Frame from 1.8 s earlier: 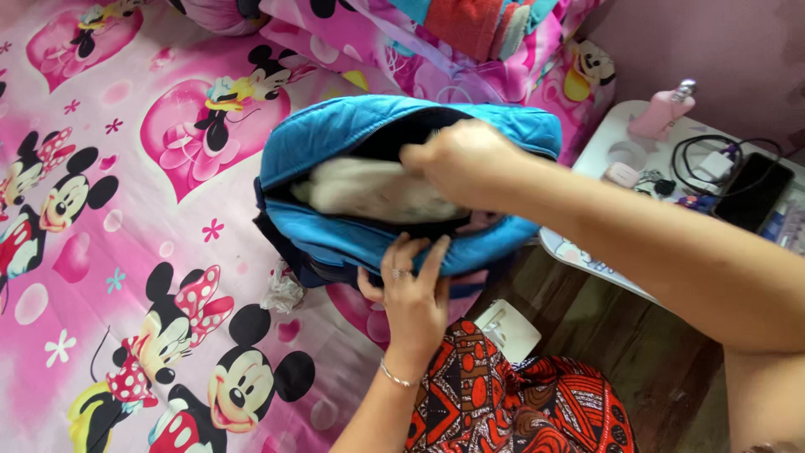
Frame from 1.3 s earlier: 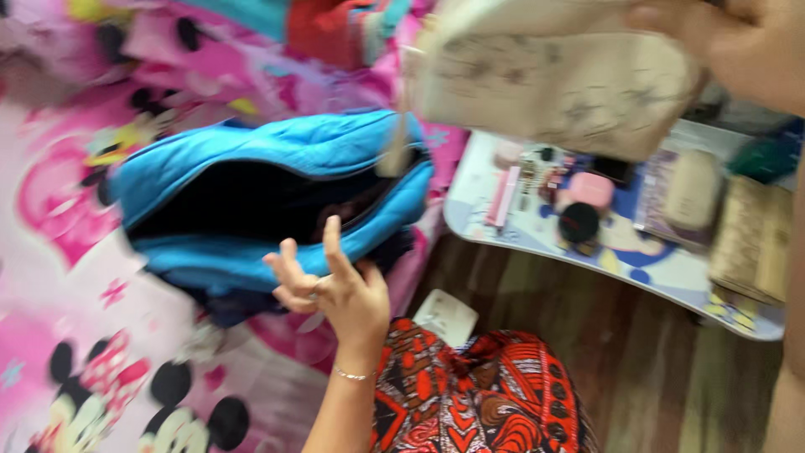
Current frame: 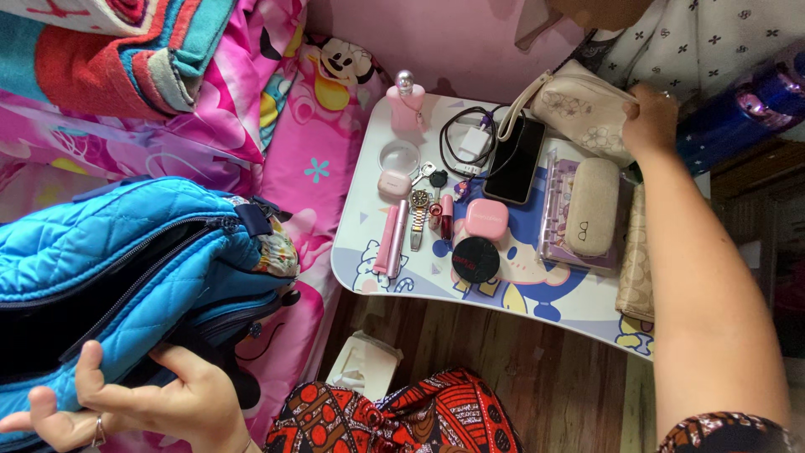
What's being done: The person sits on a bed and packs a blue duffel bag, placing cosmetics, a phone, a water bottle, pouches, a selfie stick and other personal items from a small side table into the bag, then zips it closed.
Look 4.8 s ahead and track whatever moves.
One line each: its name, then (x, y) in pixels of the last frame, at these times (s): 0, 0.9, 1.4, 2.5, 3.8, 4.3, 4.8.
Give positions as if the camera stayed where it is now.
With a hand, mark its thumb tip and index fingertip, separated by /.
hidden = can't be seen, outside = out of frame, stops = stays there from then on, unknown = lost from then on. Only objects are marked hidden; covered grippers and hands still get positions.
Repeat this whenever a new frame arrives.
blue quilted duffel bag: (132, 302) outside outside outside (87, 338) (93, 335) (67, 347)
pink selfie stick: (130, 345) (130, 345) (130, 345) (94, 291) (545, 201) (538, 200) (537, 206)
left hand: (147, 339)/(98, 346) (197, 402)/(157, 388) (204, 442)/(172, 428) (162, 383)/(119, 383) (162, 351)/(121, 354) (159, 349)/(114, 354) (159, 352)/(108, 355)
right hand: (630, 106)/(631, 100) (217, 317)/(192, 312) (162, 306)/(161, 305) (168, 212)/(148, 192) (559, 162)/(566, 155) (558, 162)/(576, 154) (518, 230)/(555, 217)

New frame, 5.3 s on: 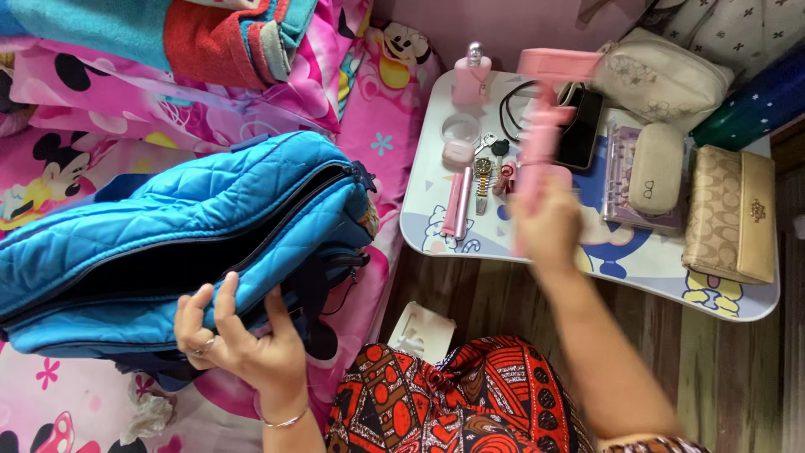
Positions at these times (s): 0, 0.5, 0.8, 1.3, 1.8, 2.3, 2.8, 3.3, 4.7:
blue quilted duffel bag: (189, 252) (205, 237) (205, 237) (205, 237) (205, 237) (167, 312) (176, 338) (186, 308) (143, 280)
pink selfie stick: (538, 151) (428, 175) (432, 169) (411, 187) stops
left hand: (278, 283)/(230, 279) (399, 294)/(373, 281) (371, 268)/(328, 260) (345, 265)/(300, 258) (269, 283)/(188, 286) (287, 368)/(272, 340) (308, 440)/(273, 408) (230, 424)/(219, 395) (12, 290)/(18, 264)
right hand: (518, 200)/(537, 186) (414, 200)/(432, 195) (413, 205)/(437, 192) (466, 167)/(468, 148) (463, 149)/(467, 117) (299, 298)/(264, 285) (315, 273)/(236, 232) (309, 256)/(273, 227) (315, 241)/(283, 169)

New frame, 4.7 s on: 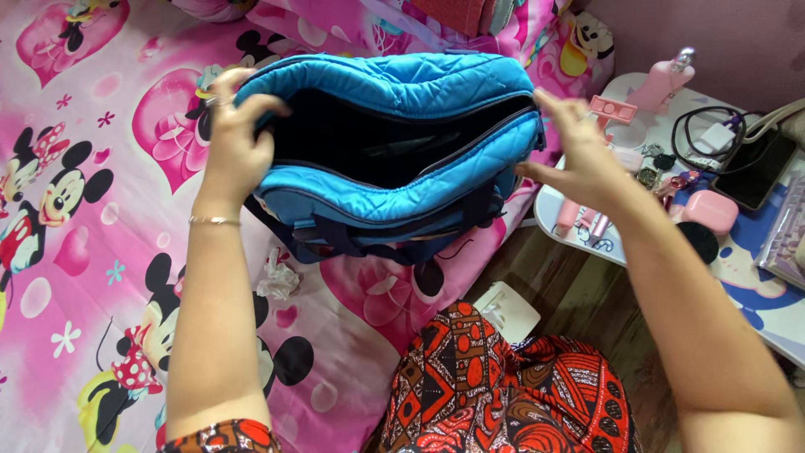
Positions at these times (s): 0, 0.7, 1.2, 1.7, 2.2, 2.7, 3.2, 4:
blue quilted duffel bag: (390, 151) (391, 168) (371, 156) (391, 141) (412, 149) (430, 167) (431, 165) (391, 240)
left hand: (264, 128)/(281, 108) (324, 201)/(306, 170) (540, 85)/(533, 86) (395, 63)/(384, 61) (254, 117)/(254, 137) (270, 148)/(275, 162) (383, 247)/(373, 230) (238, 218)/(247, 196)
right hand: (515, 174)/(526, 95) (552, 135)/(554, 125) (556, 90)/(549, 79) (545, 100)/(543, 93) (435, 155)/(440, 57) (409, 133)/(426, 86) (427, 131)/(442, 104) (466, 165)/(471, 166)

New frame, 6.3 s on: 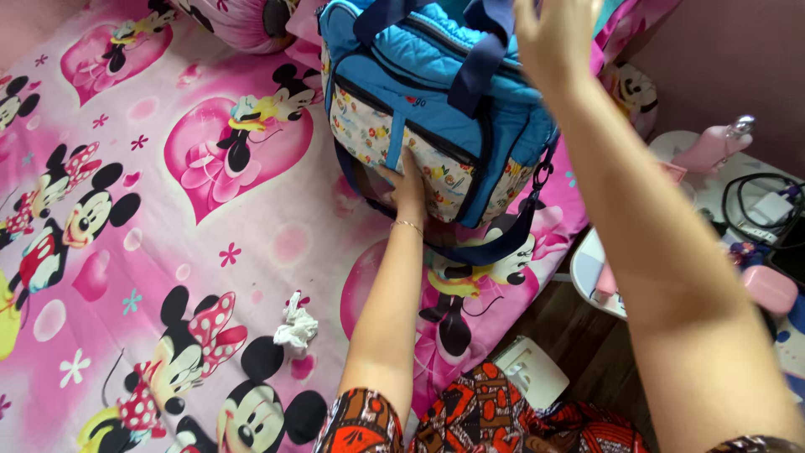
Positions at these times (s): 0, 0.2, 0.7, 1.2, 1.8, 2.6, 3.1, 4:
blue quilted duffel bag: (438, 113) (439, 110) (444, 104) (443, 99) (442, 96) (456, 99) (443, 94) (450, 139)
crumpled white tissue: (296, 327) (296, 327) (296, 327) (296, 327) hidden hidden hidden (353, 361)
left hand: (405, 151)/(374, 163) (454, 167)/(436, 142) (473, 149)/(475, 144) (402, 108)/(399, 105) (331, 73)/(329, 72) (331, 82)/(335, 61) (335, 79)/(336, 73) (342, 368)/(345, 339)
right hand: outside (503, 131)/(501, 129) (475, 162)/(494, 148) (476, 156)/(491, 158) (396, 134)/(392, 121) (343, 84)/(342, 82) (400, 116)/(405, 116) (364, 384)/(358, 344)

